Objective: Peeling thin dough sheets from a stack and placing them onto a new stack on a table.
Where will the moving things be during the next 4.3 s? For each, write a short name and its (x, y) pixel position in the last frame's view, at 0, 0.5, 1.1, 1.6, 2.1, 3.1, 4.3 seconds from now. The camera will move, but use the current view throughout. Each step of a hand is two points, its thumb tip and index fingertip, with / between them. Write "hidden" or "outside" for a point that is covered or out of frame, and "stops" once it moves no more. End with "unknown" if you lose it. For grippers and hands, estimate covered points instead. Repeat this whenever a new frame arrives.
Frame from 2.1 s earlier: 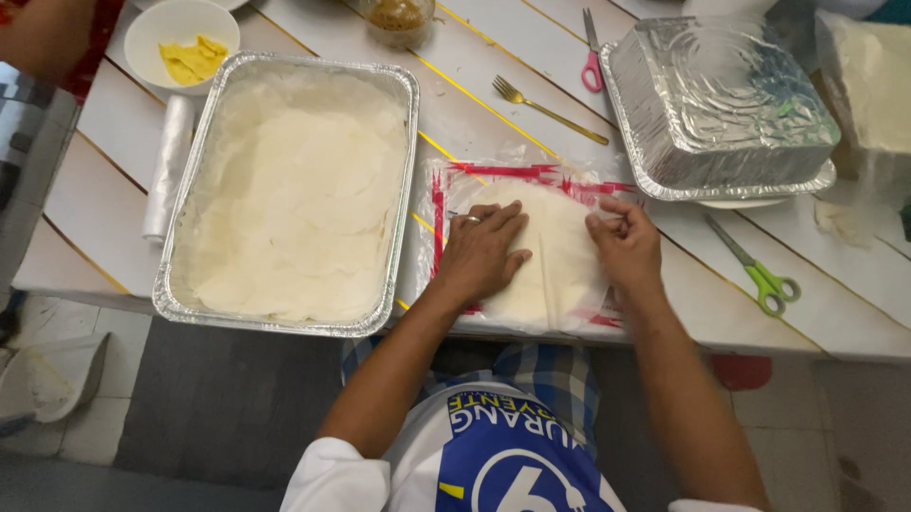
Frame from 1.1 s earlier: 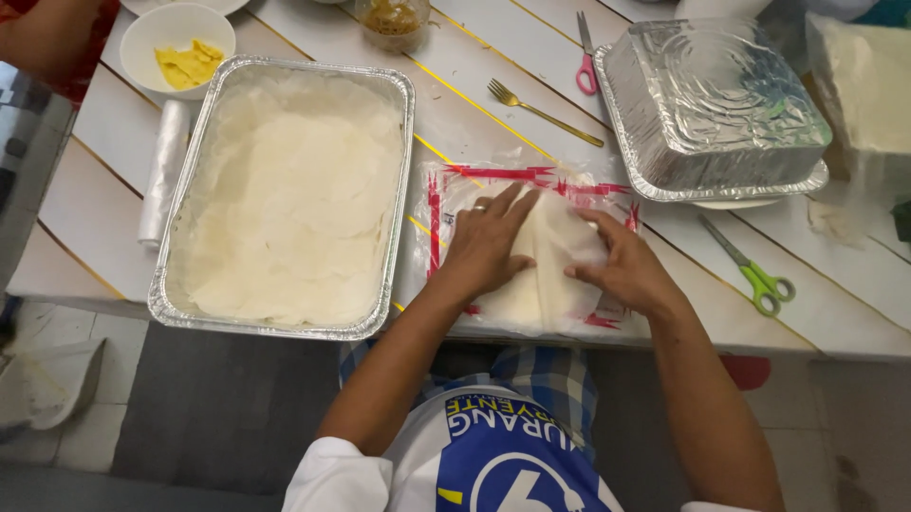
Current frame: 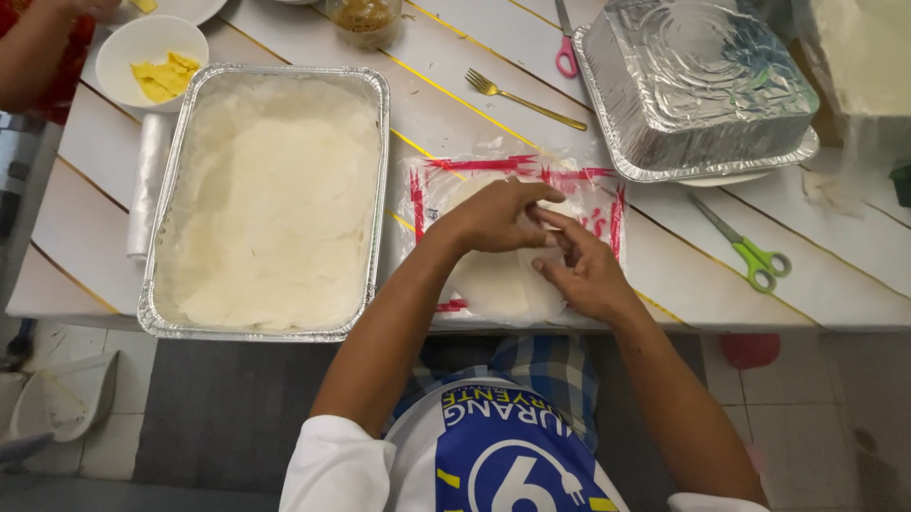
thin round dough sheet: (527, 260) (545, 254) (547, 239) (546, 243) (546, 244) (555, 234) (562, 224)
left hand: (549, 242)/(563, 201) (537, 243)/(543, 205) (541, 246)/(538, 214) (551, 220)/(561, 207) (561, 217)/(568, 203) (575, 202)/(563, 199) (578, 191)/(565, 189)
right hand: (539, 264)/(538, 205) (545, 227)/(551, 189) (554, 247)/(561, 223) (565, 250)/(594, 225) (488, 323)/(493, 285) (489, 320)/(499, 277) (514, 313)/(521, 277)

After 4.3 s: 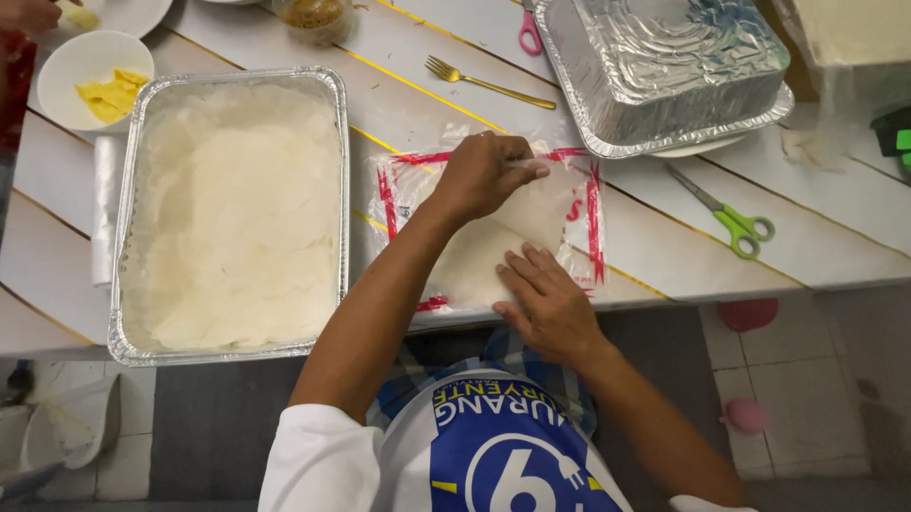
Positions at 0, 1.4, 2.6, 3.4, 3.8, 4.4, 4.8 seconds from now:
thin round dough sheet: (530, 208) (523, 182) (514, 160) (508, 159) (506, 164) (515, 210) (499, 174)
left hand: (542, 172)/(530, 172) (518, 132)/(508, 141) (500, 109)/(487, 119) (484, 108)/(471, 119) (484, 118)/(479, 123) (483, 224)/(490, 210) (479, 151)/(469, 144)
right hand: (489, 305)/(494, 266) (495, 285)/(503, 254) (494, 267)/(507, 230) (494, 262)/(504, 221) (494, 261)/(504, 221) (495, 261)/(512, 231) (493, 260)/(503, 220)

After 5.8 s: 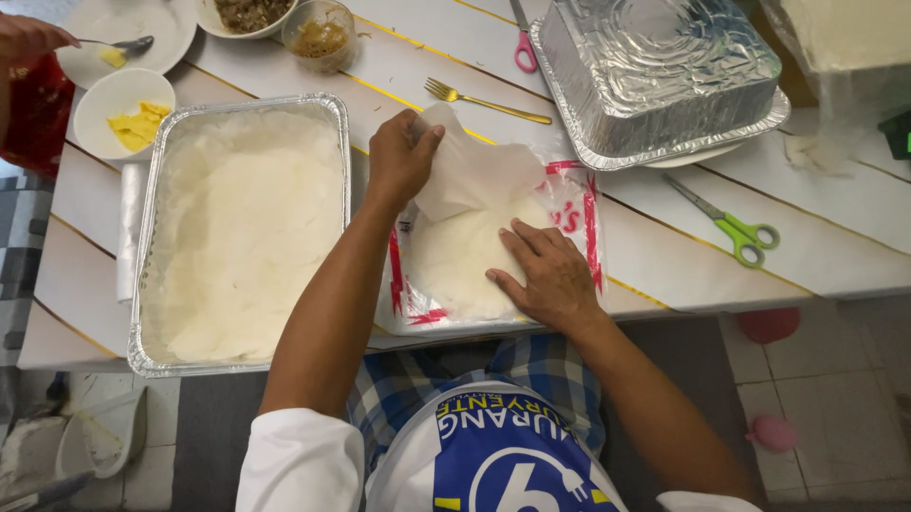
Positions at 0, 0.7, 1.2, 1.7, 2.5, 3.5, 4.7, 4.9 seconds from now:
thin round dough sheet: (474, 168) (466, 151) (453, 130) (376, 166) (202, 246) (487, 317) (495, 341) (506, 317)
left hand: (434, 129)/(420, 122) (425, 107)/(404, 127) (404, 82)/(391, 105) unknown
right hand: (492, 271)/(501, 233) (490, 272)/(504, 232) (490, 273)/(502, 233) (488, 273)/(498, 232) (485, 272)/(493, 231) (532, 257)/(490, 253) (496, 309)/(498, 312) (503, 288)/(503, 283)

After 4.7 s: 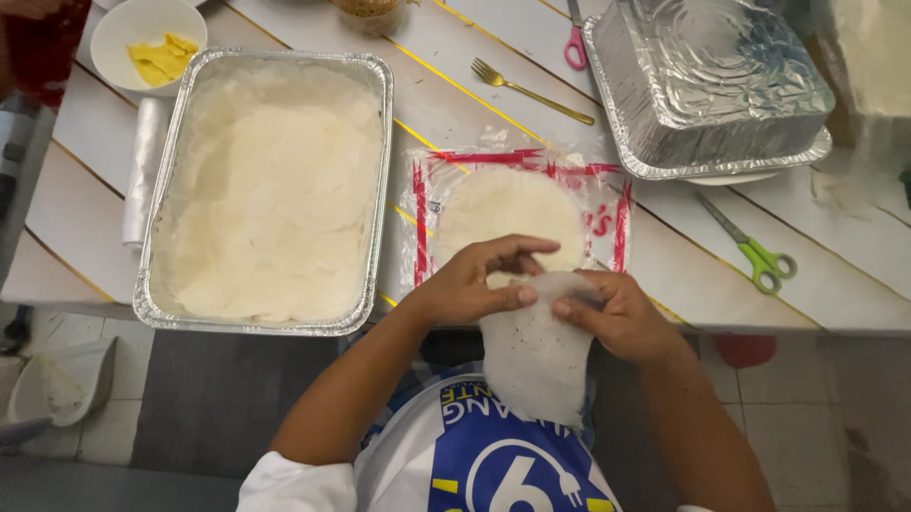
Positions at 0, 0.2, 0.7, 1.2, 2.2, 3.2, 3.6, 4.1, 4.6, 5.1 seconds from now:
thin round dough sheet: (538, 341) (545, 319) (535, 285) (512, 292) (512, 293) (511, 288) (508, 285) (510, 322) (491, 376) (386, 361)
left hand: (537, 294)/(553, 245) (531, 303)/(537, 268) (510, 280)/(517, 267) (504, 292)/(513, 277) (503, 281)/(507, 289) (491, 270)/(495, 280) (466, 258)/(472, 266) (478, 303)/(481, 311) (472, 355)/(473, 364) (360, 346)/(368, 346)
right hand: (542, 309)/(543, 313) (548, 289)/(547, 284) (535, 263)/(558, 227) (512, 278)/(519, 269) (514, 282)/(527, 269) (533, 277)/(534, 277) (549, 269)/(549, 268) (558, 168)/(562, 167) (527, 112)/(519, 76) (511, 144)/(511, 127)

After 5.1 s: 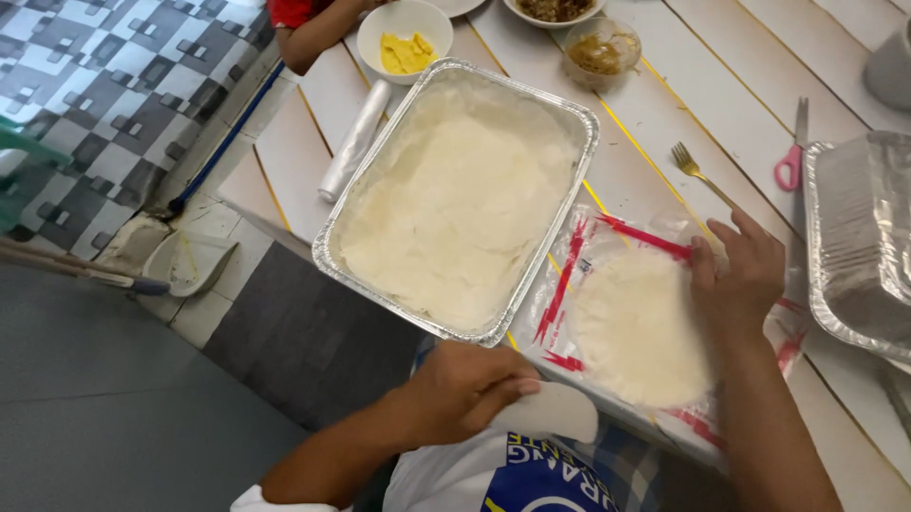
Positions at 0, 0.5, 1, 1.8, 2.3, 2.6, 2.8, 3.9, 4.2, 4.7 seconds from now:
thin round dough sheet: (548, 412) (444, 370) (398, 290) (479, 146) (484, 148) (480, 143) (478, 141) (477, 148) stops
left hand: (532, 387)/(531, 387) (415, 337)/(421, 342) (379, 234)/(379, 247) (481, 87)/(469, 98) (477, 115)/(475, 94) (467, 96)/(464, 79) (465, 92)/(455, 65) (473, 160)/(459, 144) (487, 176)/(471, 153) (442, 126)/(445, 107)
right hand: (703, 241)/(713, 225) (685, 247)/(701, 232) (682, 249)/(698, 234) (680, 250)/(700, 233) (681, 251)/(701, 235) (683, 251)/(703, 234) (685, 252)/(704, 234) (691, 249)/(708, 235) (713, 243)/(732, 225) (719, 269)/(744, 248)

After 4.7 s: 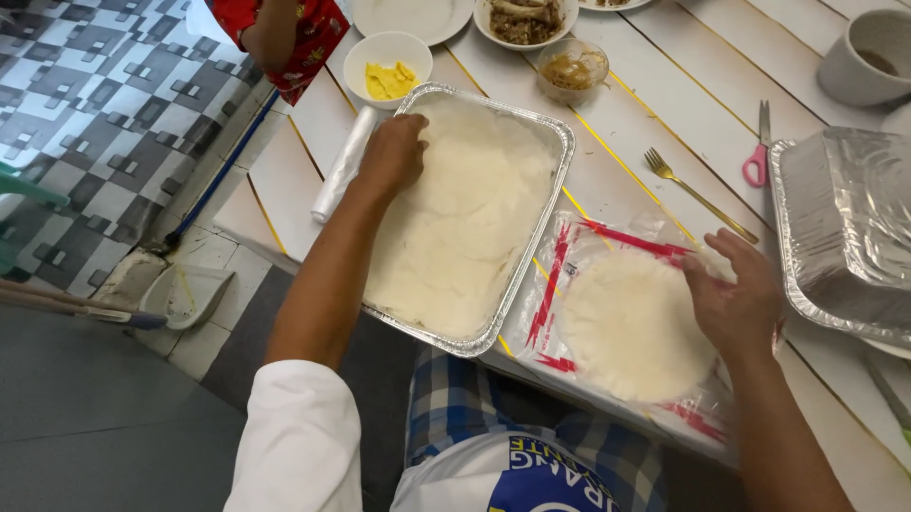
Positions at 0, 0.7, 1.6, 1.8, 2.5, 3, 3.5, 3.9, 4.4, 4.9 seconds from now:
left hand: (422, 142)/(424, 125) (543, 385)/(550, 341) (584, 393)/(585, 408) (598, 404)/(599, 403) (584, 375)/(585, 360) (587, 385)/(595, 363) (596, 382)/(604, 359) (596, 383)/(601, 362) (603, 371)/(602, 379) (604, 377)/(605, 387)
right hand: (689, 259)/(709, 237) (670, 404)/(711, 356) (655, 386)/(658, 379) (662, 381)/(665, 377) (615, 405)/(623, 387) (608, 393)/(619, 376) (617, 396)/(628, 377) (633, 386)/(634, 373) (619, 389)/(625, 374) (638, 378)/(634, 379)

